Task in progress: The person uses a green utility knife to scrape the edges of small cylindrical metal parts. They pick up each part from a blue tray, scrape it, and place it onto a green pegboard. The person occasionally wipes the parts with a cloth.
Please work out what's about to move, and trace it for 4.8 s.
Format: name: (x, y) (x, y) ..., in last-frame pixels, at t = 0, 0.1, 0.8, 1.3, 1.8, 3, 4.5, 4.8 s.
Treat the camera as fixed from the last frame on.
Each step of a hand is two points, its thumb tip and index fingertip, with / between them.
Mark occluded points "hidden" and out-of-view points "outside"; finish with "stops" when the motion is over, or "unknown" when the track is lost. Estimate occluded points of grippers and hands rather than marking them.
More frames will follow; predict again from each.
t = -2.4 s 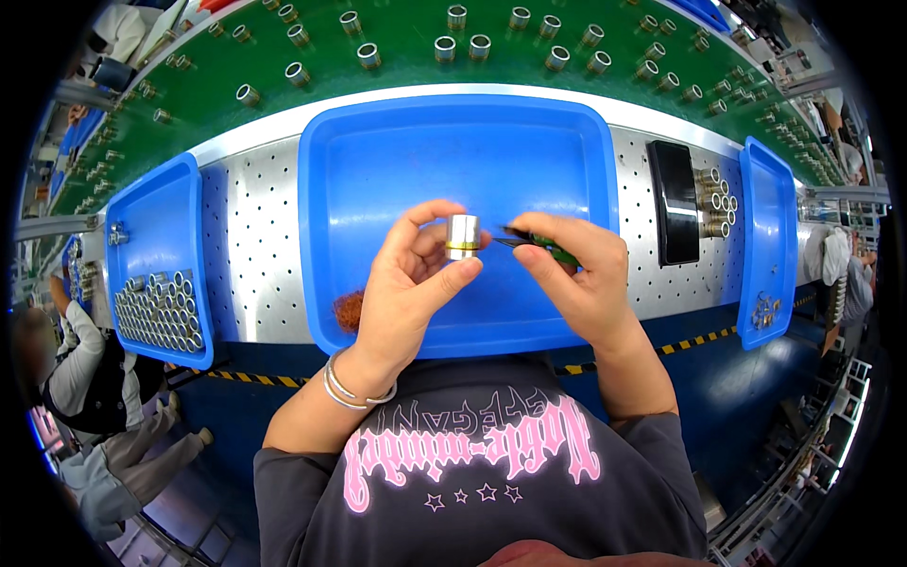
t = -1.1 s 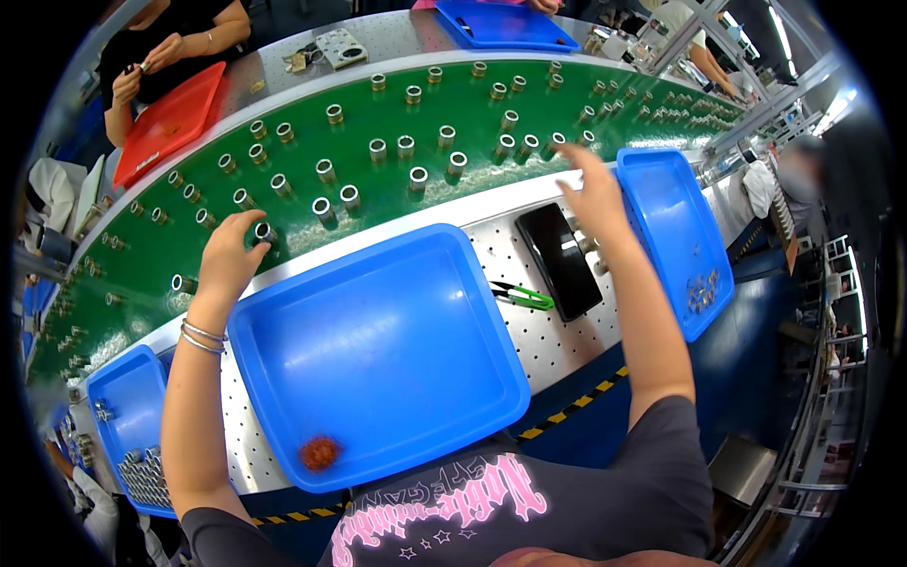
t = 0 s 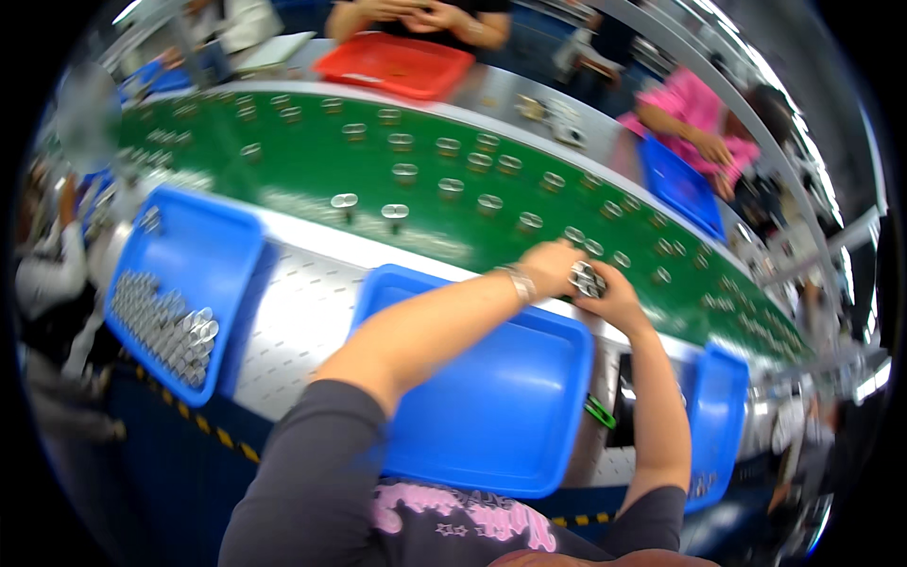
green thread snips: (599, 411) (599, 411) (599, 411) (599, 411) hidden (584, 399) (421, 222) (456, 287)
bunch of metal cylinders: (587, 279) (590, 283) (280, 231) (222, 252) (210, 242) hidden hidden hidden
small metal cylinder: (394, 215) (394, 215) (394, 215) (394, 215) (394, 215) (394, 215) (421, 218) (410, 301)
left hand: (576, 297)/(581, 269) (574, 294)/(579, 268) (274, 255)/(269, 217) (213, 266)/(215, 226) (227, 250)/(229, 231) (159, 269)/(162, 259) (407, 369)/(416, 349) (381, 341)/(393, 313)
right hand: (581, 305)/(590, 266) (580, 305)/(588, 267) (286, 262)/(282, 212) (238, 274)/(230, 230) (421, 319)/(412, 286) (596, 389)/(594, 383) (422, 224)/(424, 217) (426, 296)/(422, 299)

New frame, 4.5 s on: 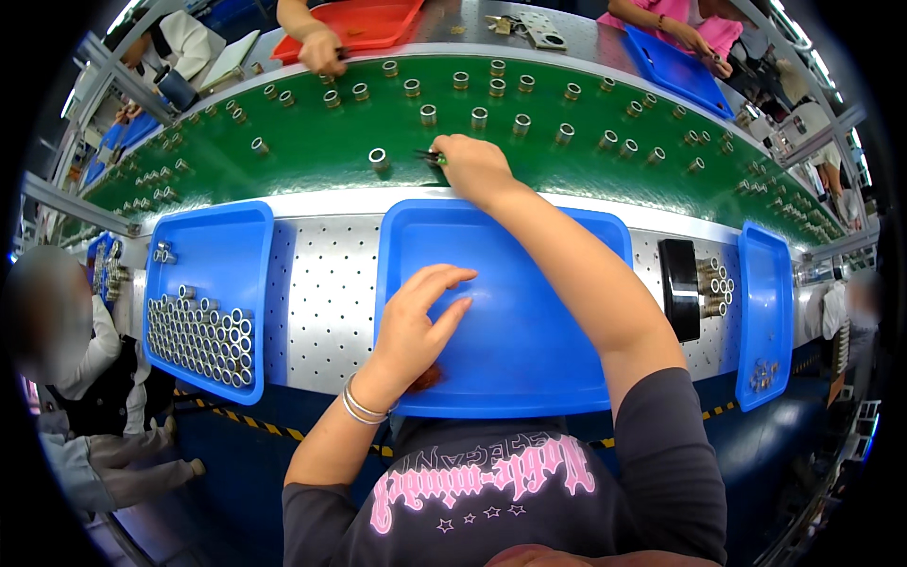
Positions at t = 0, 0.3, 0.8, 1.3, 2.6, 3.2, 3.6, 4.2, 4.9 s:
green thread snips: (437, 159) (483, 211) (545, 337) (578, 334) (596, 323) (588, 304) (606, 250) (642, 298) (542, 323)
small metal cylinder: (435, 153) (451, 231) (490, 316) (490, 312) (503, 315) (508, 320) (519, 327) (512, 325) (496, 305)
left hand: (466, 303)/(470, 280) (432, 281)/(436, 251) (492, 334)/(491, 290) (482, 327)/(485, 288) (494, 330)/(499, 291) (505, 335)/(507, 297) (513, 344)/(515, 297) (508, 339)/(510, 299) (495, 321)/(489, 281)
right hand: (439, 160)/(438, 153) (465, 223)/(461, 228) (516, 324)/(513, 305) (532, 339)/(536, 336) (558, 309)/(563, 307) (544, 302)/(544, 302) (582, 239)/(576, 245) (616, 287)/(600, 272) (528, 323)/(532, 309)

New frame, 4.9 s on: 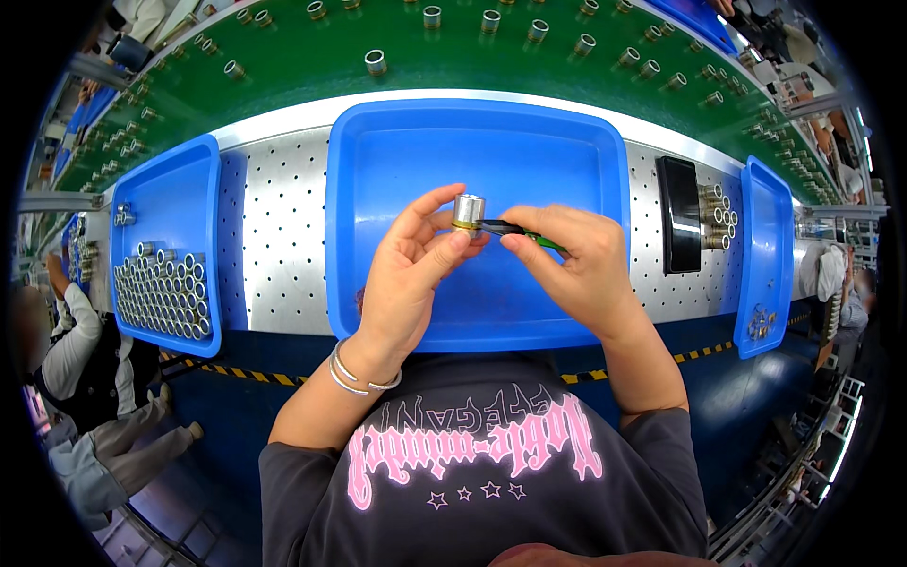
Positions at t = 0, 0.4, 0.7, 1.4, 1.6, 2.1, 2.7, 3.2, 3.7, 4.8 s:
green thread snips: (524, 234) (524, 238) (528, 239) (552, 233) (547, 236) (540, 247) (580, 234) (535, 250) (543, 251) (431, 64)
small metal cylinder: (468, 214) (473, 219) (474, 222) (478, 222) (477, 221) (476, 230) (472, 217) (476, 229) (479, 230) (550, 54)
small metal cylinder: (376, 62) (376, 62) (376, 62) (376, 62) (376, 62) (376, 62) (376, 62) (376, 62) (376, 62) (425, 59)
left hand: (467, 234)/(461, 188) (474, 241)/(465, 193) (472, 241)/(468, 195) (467, 234)/(472, 194) (464, 234)/(470, 192) (480, 252)/(481, 199) (479, 239)/(475, 191) (491, 260)/(480, 196) (495, 261)/(484, 197) (450, 252)/(458, 232)
right hand: (509, 238)/(514, 221) (512, 242)/(514, 228) (511, 244)/(515, 225) (518, 236)/(518, 215) (515, 243)/(514, 221) (521, 252)/(517, 227) (545, 240)/(556, 208) (517, 255)/(516, 235) (524, 250)/(522, 233) (436, 68)/(428, 56)

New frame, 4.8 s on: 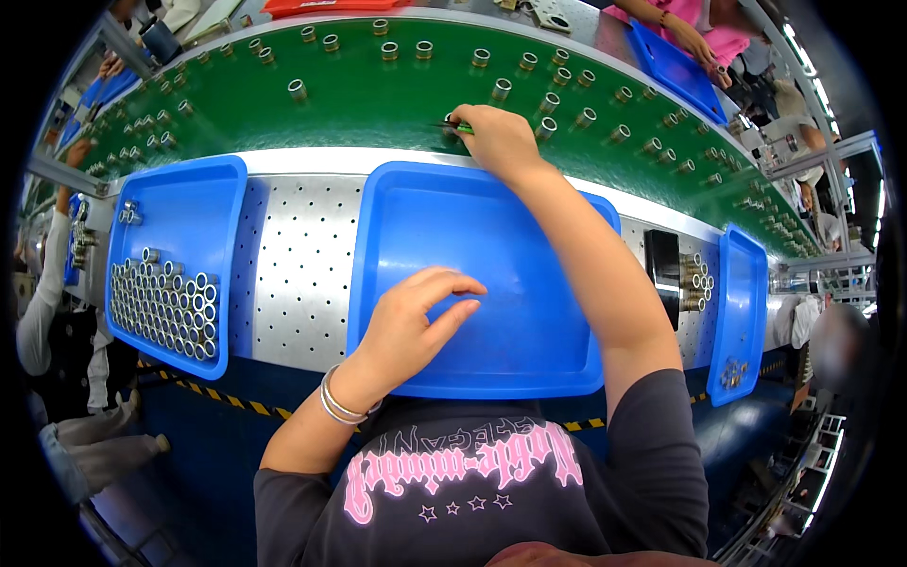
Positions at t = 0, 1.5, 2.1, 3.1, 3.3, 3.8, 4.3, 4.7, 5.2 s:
green thread snips: (456, 128) (580, 317) (570, 303) (630, 248) (663, 286) (674, 318) (526, 307) (528, 309) (539, 313)
small metal cylinder: (452, 123) (486, 286) (534, 327) (518, 317) (498, 300) (504, 316) (485, 288) (494, 294) (500, 295)
left hand: (466, 308)/(475, 292) (472, 294)/(473, 254) (508, 336)/(512, 285) (502, 331)/(505, 280) (487, 311)/(488, 267) (495, 327)/(499, 283) (478, 301)/(475, 258) (487, 309)/(482, 267) (490, 308)/(486, 266)
right hand: (460, 133)/(454, 120) (542, 322)/(542, 320) (543, 313)/(540, 313) (611, 243)/(605, 246) (646, 279)/(634, 283) (639, 325)/(619, 311) (514, 312)/(517, 292) (517, 313)/(520, 299) (515, 319)/(522, 301)

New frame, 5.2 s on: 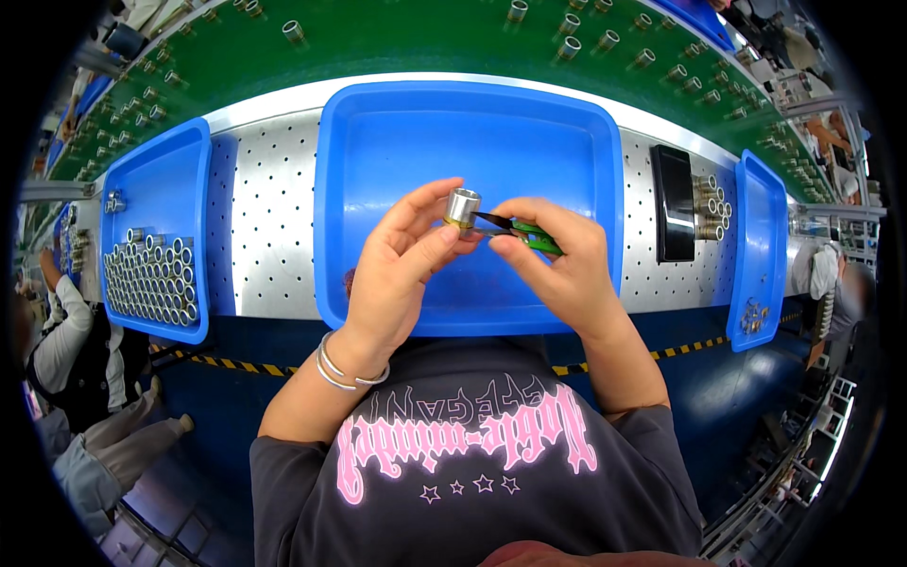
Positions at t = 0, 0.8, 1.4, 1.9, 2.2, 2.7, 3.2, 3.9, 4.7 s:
green thread snips: (522, 232) (549, 227) (543, 249) (522, 240) (511, 236) (527, 237) (528, 228) (562, 39) (462, 247)
ball of copper wire scraps: (350, 282) (350, 282) (350, 282) (350, 282) (350, 282) (350, 282) (350, 282) (378, 267) (408, 252)
small metal cylinder: (462, 208) (468, 215) (470, 226) (452, 208) (460, 215) (459, 216) (481, 242) (543, 34) (578, 34)
left hand: (460, 229)/(456, 183) (465, 236)/(467, 190) (467, 245)/(475, 198) (460, 230)/(450, 178) (470, 249)/(453, 184) (471, 251)/(451, 186) (483, 273)/(485, 230) (420, 285)/(430, 253) (400, 275)/(401, 241)
right hand: (493, 241)/(500, 219) (509, 225)/(511, 210) (526, 245)/(520, 222) (501, 248)/(506, 220) (494, 243)/(500, 225) (502, 241)/(510, 223) (502, 240)/(497, 231) (546, 46)/(552, 41) (476, 255)/(481, 246)

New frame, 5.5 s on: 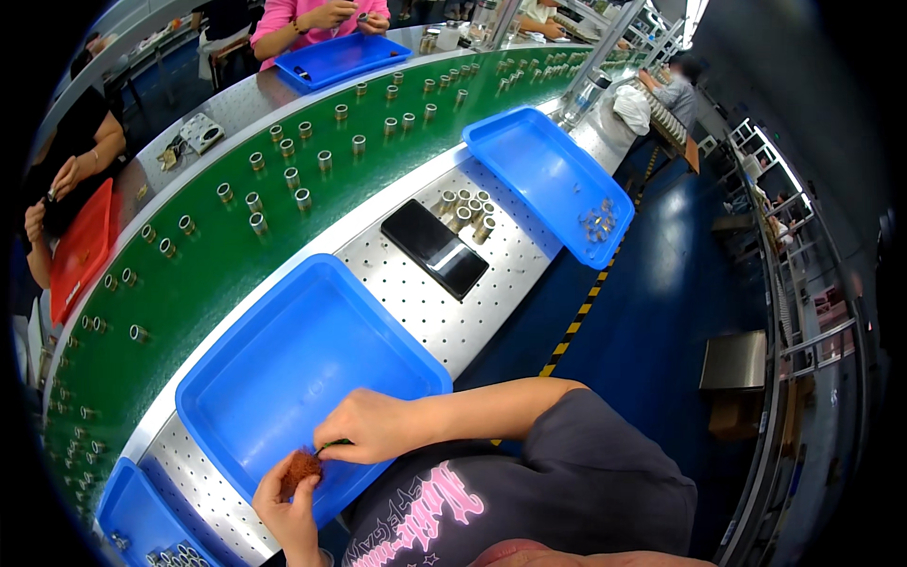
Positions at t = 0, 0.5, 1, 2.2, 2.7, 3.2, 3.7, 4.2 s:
green thread snips: (323, 449) (317, 451) (313, 450) (315, 448) (321, 447) (324, 419) (317, 396) (326, 418)
ball of copper wire scraps: (299, 472) (296, 472) (290, 468) (295, 464) (296, 469) (275, 471) stops
small metal cylinder: hidden hidden hidden (99, 441) (99, 441) (99, 441) (99, 441) (124, 411)
left hand: (311, 478)/(291, 456) (309, 480)/(290, 455) (305, 475)/(285, 450) (310, 473)/(290, 445) (314, 476)/(293, 449) (293, 480)/(269, 451) (127, 447)/(118, 439) (130, 412)/(128, 411)
right hand: (330, 457)/(332, 450) (326, 460)/(325, 454) (323, 454)/(323, 447) (320, 450)/(324, 443) (324, 455)/(323, 449) (318, 428)/(318, 421) (319, 402)/(308, 395) (326, 422)/(304, 418)

